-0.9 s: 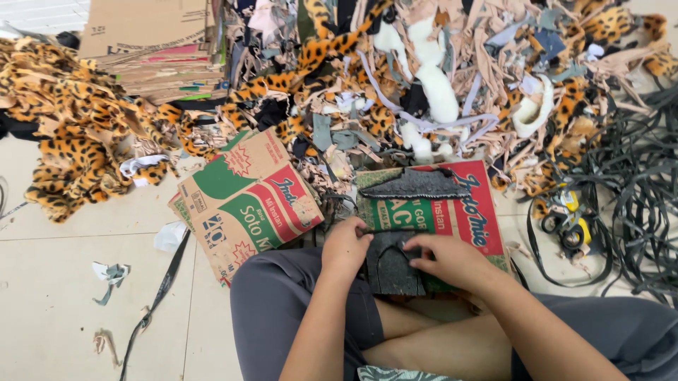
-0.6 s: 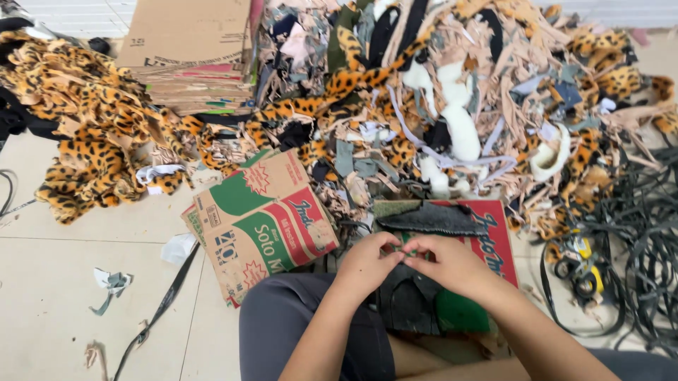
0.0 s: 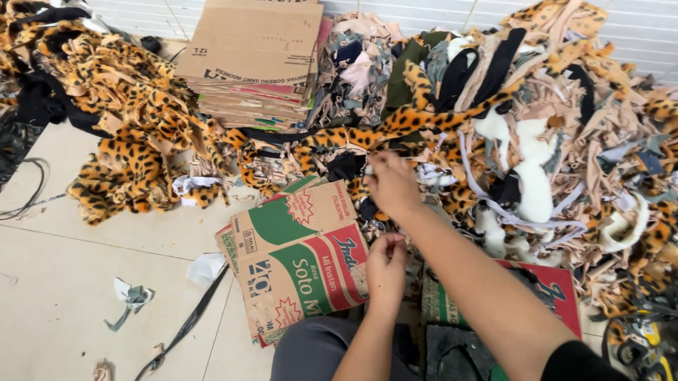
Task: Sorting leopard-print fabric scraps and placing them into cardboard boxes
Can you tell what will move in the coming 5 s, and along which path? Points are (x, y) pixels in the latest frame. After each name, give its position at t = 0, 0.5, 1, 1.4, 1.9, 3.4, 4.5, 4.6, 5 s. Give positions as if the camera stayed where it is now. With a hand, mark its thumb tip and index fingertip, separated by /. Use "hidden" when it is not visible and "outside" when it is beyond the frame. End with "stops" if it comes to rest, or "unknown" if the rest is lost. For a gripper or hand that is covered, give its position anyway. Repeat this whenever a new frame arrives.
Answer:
long leopard-print fabric strip: (373, 137) (381, 195) (382, 207) (383, 210) (367, 214) (382, 227) stops
tan spotted fabric scrap: hidden (425, 124) (425, 124) (426, 122) (374, 213) (466, 312) (472, 310) stops
dark gray denim strip: (524, 284) (524, 284) (524, 284) (524, 284) (524, 284) (524, 284) (509, 268) (516, 260) (497, 275)
left hand: (403, 245)/(407, 239) (394, 234)/(388, 225) (388, 220)/(399, 221) (412, 231)/(412, 254) (375, 229)/(373, 223) (438, 310)/(426, 292) (482, 275)/(472, 257) (486, 259)/(484, 247) (455, 267)/(451, 261)
right hand: (365, 180)/(367, 160) (407, 214)/(402, 233) (420, 250)/(413, 255) (424, 161)/(428, 149) (420, 248)/(402, 245) (503, 316)/(515, 285) (542, 274)/(547, 269) (558, 272)/(562, 268) (530, 276)/(542, 264)

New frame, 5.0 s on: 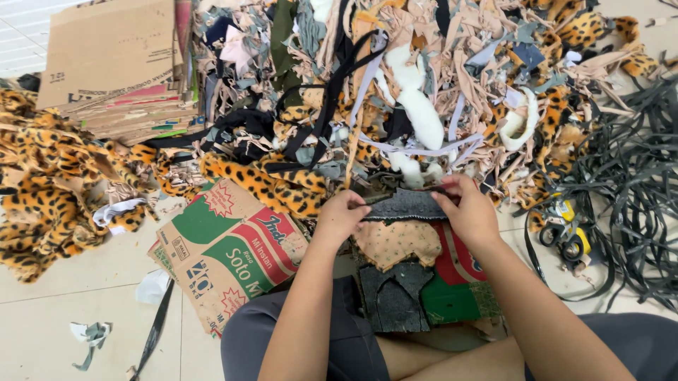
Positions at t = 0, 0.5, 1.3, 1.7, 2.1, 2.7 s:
dark gray denim strip: (406, 206) (406, 208) (408, 208) (408, 212) (388, 215) (388, 215)
left hand: (368, 211)/(366, 206) (379, 225)/(372, 214) (365, 215)/(360, 212) (380, 228)/(380, 227) (317, 200)/(317, 192) (321, 204)/(318, 196)
right hand: (434, 197)/(444, 183) (428, 206)/(436, 186) (445, 197)/(454, 179) (438, 217)/(429, 208) (366, 168)/(357, 160) (364, 174)/(367, 182)

